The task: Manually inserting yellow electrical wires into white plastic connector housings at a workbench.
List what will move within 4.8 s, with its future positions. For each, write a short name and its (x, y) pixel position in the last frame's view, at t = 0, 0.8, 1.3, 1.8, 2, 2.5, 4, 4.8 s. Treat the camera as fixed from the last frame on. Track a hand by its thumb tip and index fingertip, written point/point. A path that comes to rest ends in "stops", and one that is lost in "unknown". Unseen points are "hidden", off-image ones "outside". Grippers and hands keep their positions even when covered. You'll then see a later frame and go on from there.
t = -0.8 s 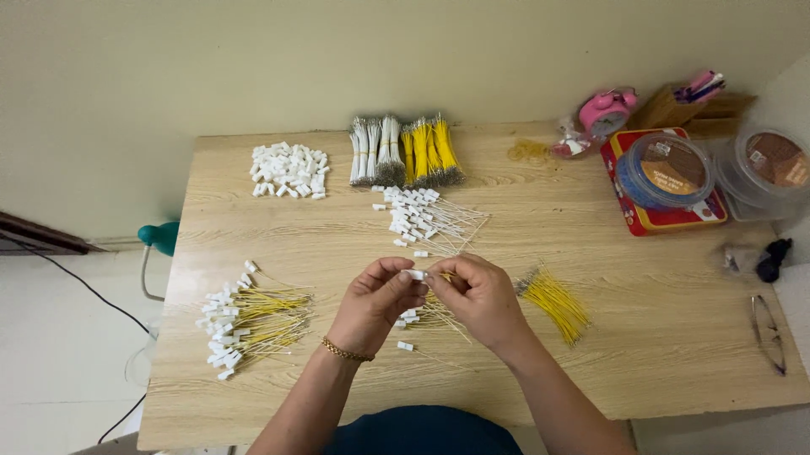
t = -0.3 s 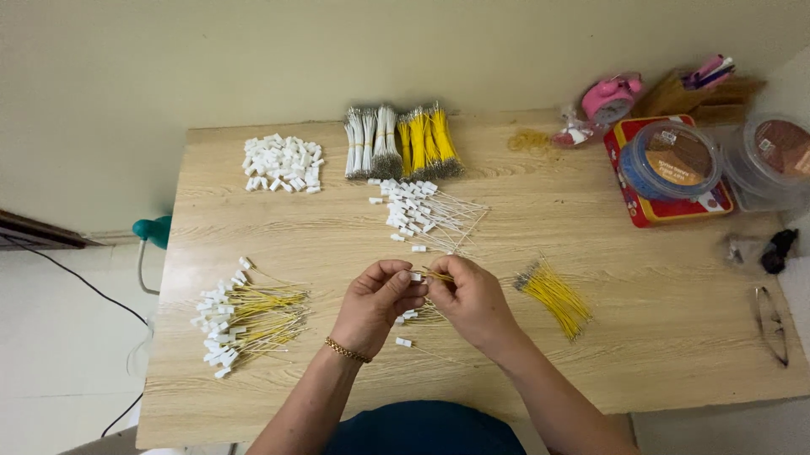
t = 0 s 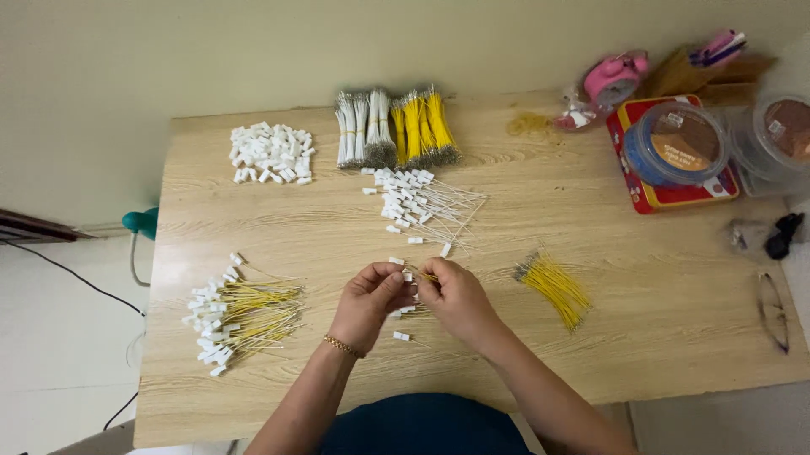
white connector with white wire: (445, 250) (442, 242) (406, 238) (380, 270) (382, 273) (389, 271) hidden hidden
white connector with white wire: (396, 260) (396, 260) (396, 260) (396, 260) (396, 260) (396, 260) (391, 243) (381, 269)
small bunch of yellow wires: (428, 276) (475, 249) (450, 250) (419, 279) (417, 283) (423, 275) (433, 253) (411, 273)
left hand: (399, 275)/(399, 270) (444, 251)/(432, 244) (415, 246)/(413, 230) (383, 270)/(386, 252) (386, 275)/(389, 255) (397, 272)/(397, 256) (402, 253)/(397, 237) (375, 263)/(381, 251)
right hand: (415, 284)/(418, 282) (467, 256)/(467, 252) (440, 257)/(439, 250) (414, 287)/(407, 282) (411, 293)/(407, 287) (414, 286)/(414, 281) (423, 259)/(421, 251) (409, 281)/(401, 275)

